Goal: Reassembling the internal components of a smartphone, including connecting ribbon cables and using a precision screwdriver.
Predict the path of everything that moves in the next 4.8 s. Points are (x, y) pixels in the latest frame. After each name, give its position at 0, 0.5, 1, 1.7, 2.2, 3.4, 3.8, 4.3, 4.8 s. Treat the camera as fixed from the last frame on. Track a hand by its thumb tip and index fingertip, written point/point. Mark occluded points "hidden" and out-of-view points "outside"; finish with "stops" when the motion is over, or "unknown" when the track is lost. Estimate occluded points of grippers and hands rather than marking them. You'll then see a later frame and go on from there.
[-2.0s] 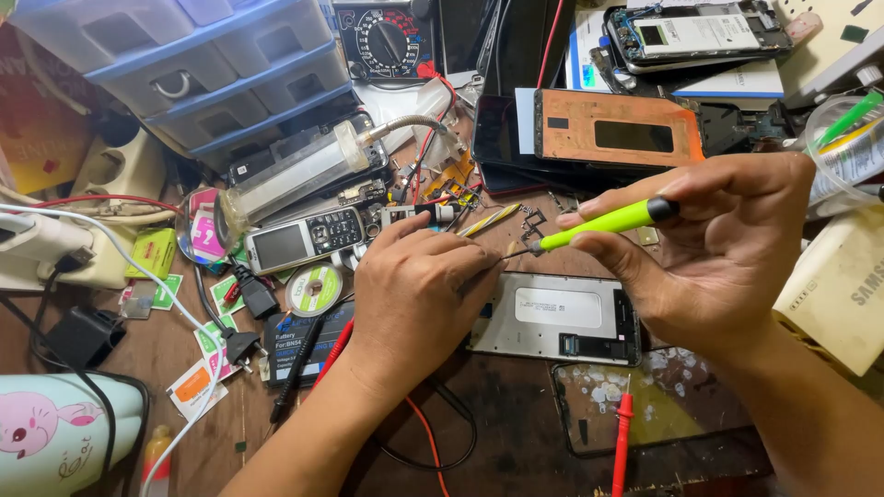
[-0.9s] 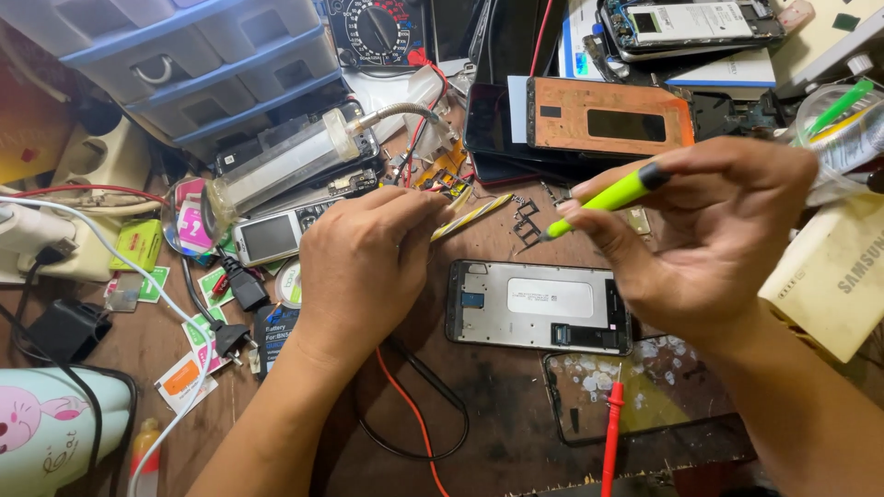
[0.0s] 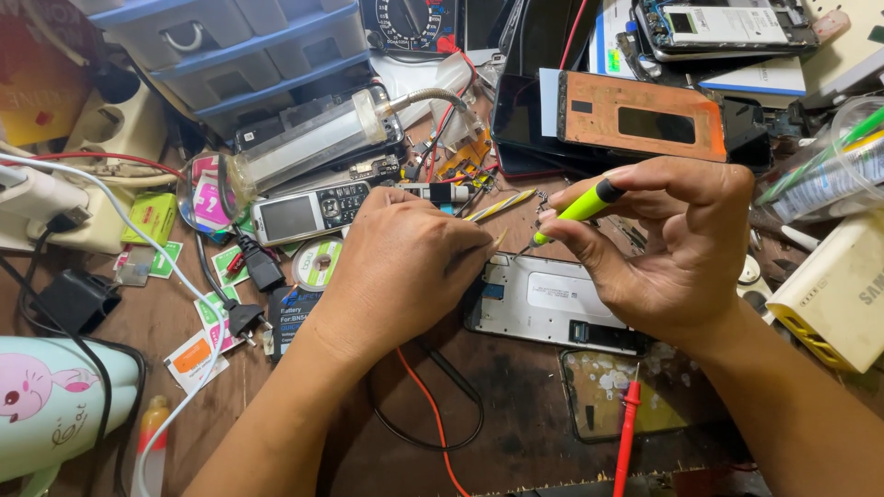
neon green precision screwdriver: (573, 214) (531, 222) (538, 210) (545, 212) (549, 217) (537, 207) (559, 203) (621, 197) (619, 202)
left hand: (476, 240)/(452, 279) (485, 249)/(452, 277) (477, 266)/(452, 287) (482, 265)/(480, 271) (486, 268)/(480, 271) (485, 268)/(473, 276) (485, 261)/(481, 271) (535, 261)/(525, 260) (535, 265)/(519, 257)
right hand: (553, 229)/(627, 177) (544, 226)/(572, 209) (513, 221)/(578, 186) (520, 216)/(583, 189) (540, 204)/(575, 186) (530, 220)/(574, 189) (548, 215)/(601, 156) (603, 213)/(714, 140) (602, 217)/(718, 140)

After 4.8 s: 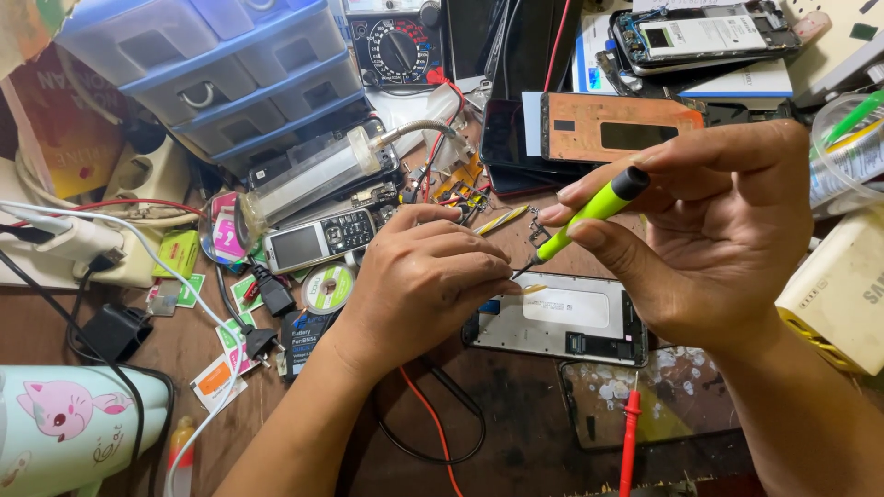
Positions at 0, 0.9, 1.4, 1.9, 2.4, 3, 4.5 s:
neon green precision screwdriver: (583, 221) (588, 210) (595, 208) (587, 213) (587, 217) (566, 221) (677, 195)
opened smartphone with silver inner plate: (555, 318) (555, 318) (555, 318) (555, 318) (555, 318) (555, 318) (537, 300)
left hand: (520, 282)/(506, 275) (518, 285)/(517, 271) (515, 279)/(506, 281) (517, 281)/(506, 282) (511, 273)/(502, 274) (515, 264)/(502, 260) (539, 355)/(533, 277)
right hand: (570, 236)/(665, 160) (582, 210)/(680, 145) (586, 211)/(688, 144) (582, 213)/(670, 153) (566, 224)/(665, 161) (538, 251)/(602, 170) (648, 205)/(737, 138)

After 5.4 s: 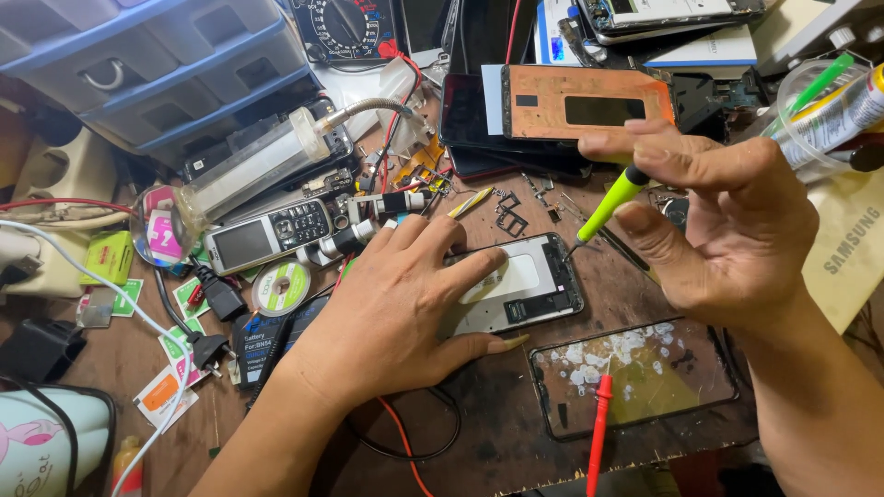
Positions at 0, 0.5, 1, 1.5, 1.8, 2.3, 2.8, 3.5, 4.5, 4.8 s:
neon green precision screwdriver: (608, 204) (610, 216) (601, 218) (603, 215) (599, 213) (618, 211) (602, 212) (576, 175) (593, 173) (586, 179)
left hand: (508, 342)/(498, 264) (514, 344)/(501, 266) (514, 346)/(498, 268) (514, 346)/(501, 267) (515, 347)/(502, 265) (513, 346)/(500, 266) (512, 346)/(494, 272) (509, 354)/(510, 282) (470, 237)/(466, 227) (472, 254)/(489, 262)
right hand: (621, 213)/(658, 173) (596, 221)/(665, 191) (609, 215)/(653, 194) (608, 220)/(653, 194) (605, 217)/(650, 195) (599, 225)/(686, 183) (578, 228)/(651, 184) (557, 184)/(612, 144) (609, 153)/(659, 104) (593, 163)/(636, 108)

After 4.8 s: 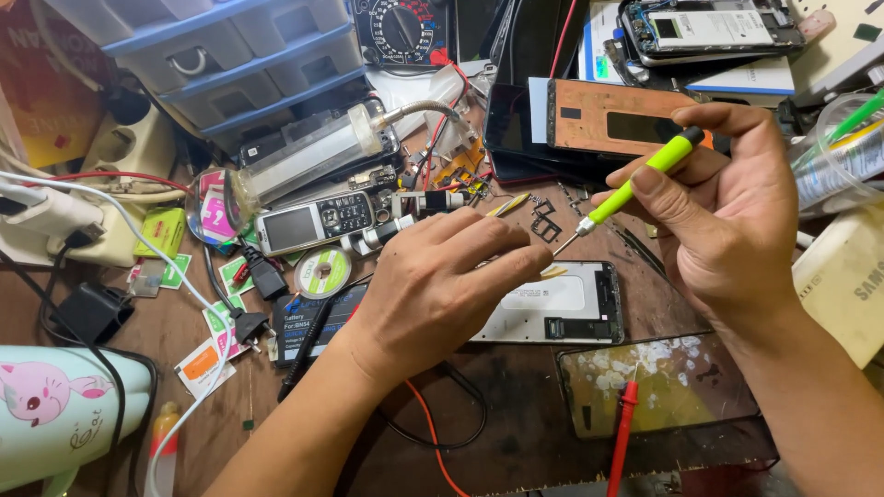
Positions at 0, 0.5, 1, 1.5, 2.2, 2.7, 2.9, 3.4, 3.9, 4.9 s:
neon green precision screwdriver: (628, 191) (622, 194) (649, 179) (651, 205) (639, 225) (637, 229) (636, 229) (635, 229) (644, 226) (637, 237)
left hand: (525, 249)/(538, 259) (523, 258)/(537, 274) (510, 239)/(516, 268) (509, 250)/(501, 255) (506, 246)/(506, 259) (510, 250)/(505, 257) (516, 250)/(505, 253) (514, 244)/(505, 248) (521, 245)/(501, 251) (525, 249)/(501, 256)
right hand: (638, 175)/(682, 126) (631, 177)/(676, 127) (661, 161)/(720, 115) (626, 217)/(741, 156) (615, 245)/(723, 184) (615, 246)/(727, 195) (613, 250)/(725, 192) (611, 246)/(724, 199) (625, 238)/(739, 187) (621, 247)/(718, 201)

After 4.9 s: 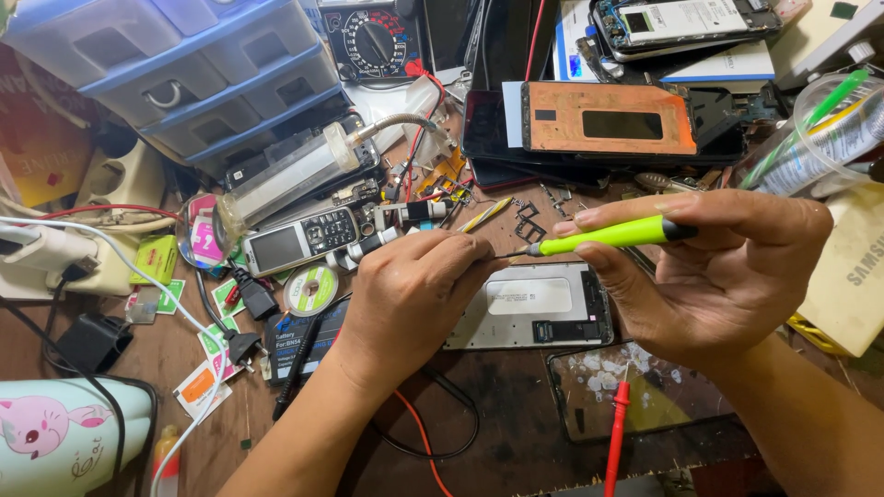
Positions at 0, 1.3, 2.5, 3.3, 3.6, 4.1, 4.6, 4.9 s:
neon green precision screwdriver: (599, 239) (597, 237) (694, 180) (645, 211) (640, 215) (633, 220) (624, 230) (633, 227)
left hand: (500, 255)/(477, 263) (502, 257)/(484, 257) (552, 352)/(553, 297) (549, 332)/(534, 279) stops
right hand: (587, 250)/(673, 200) (585, 250)/(656, 190) (671, 175)/(783, 127) (623, 213)/(692, 159) (616, 217)/(686, 166) (601, 260)/(679, 197) (631, 229)/(680, 206) (624, 238)/(686, 199)

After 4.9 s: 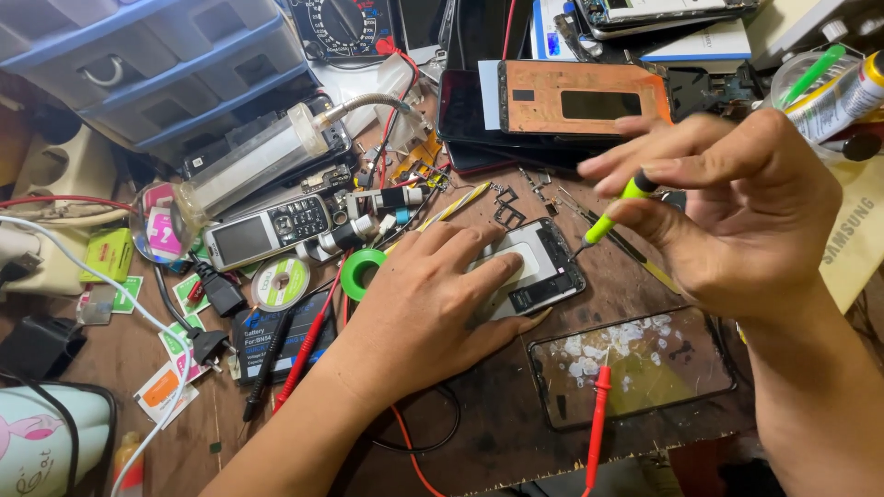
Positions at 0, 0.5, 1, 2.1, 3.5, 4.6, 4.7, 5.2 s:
neon green precision screwdriver: (616, 211) (613, 208) (619, 208) (615, 212) (569, 178) (625, 168) (616, 172) (603, 165)
opened smartphone with silver inner plate: (510, 277) (515, 278) (513, 279) (511, 279) (510, 295) stops
left hand: (530, 319)/(512, 267) (533, 319)/(518, 267) (532, 321)/(516, 266) (532, 319)/(516, 265) (535, 348)/(526, 293) (505, 259)/(486, 239) (498, 253)/(483, 235) (477, 236)/(503, 245)
right hand: (607, 223)/(670, 181) (618, 204)/(664, 177) (618, 224)/(672, 181) (602, 223)/(675, 185) (544, 193)/(607, 147) (593, 168)/(686, 125) (583, 172)/(676, 119) (579, 162)/(653, 102)

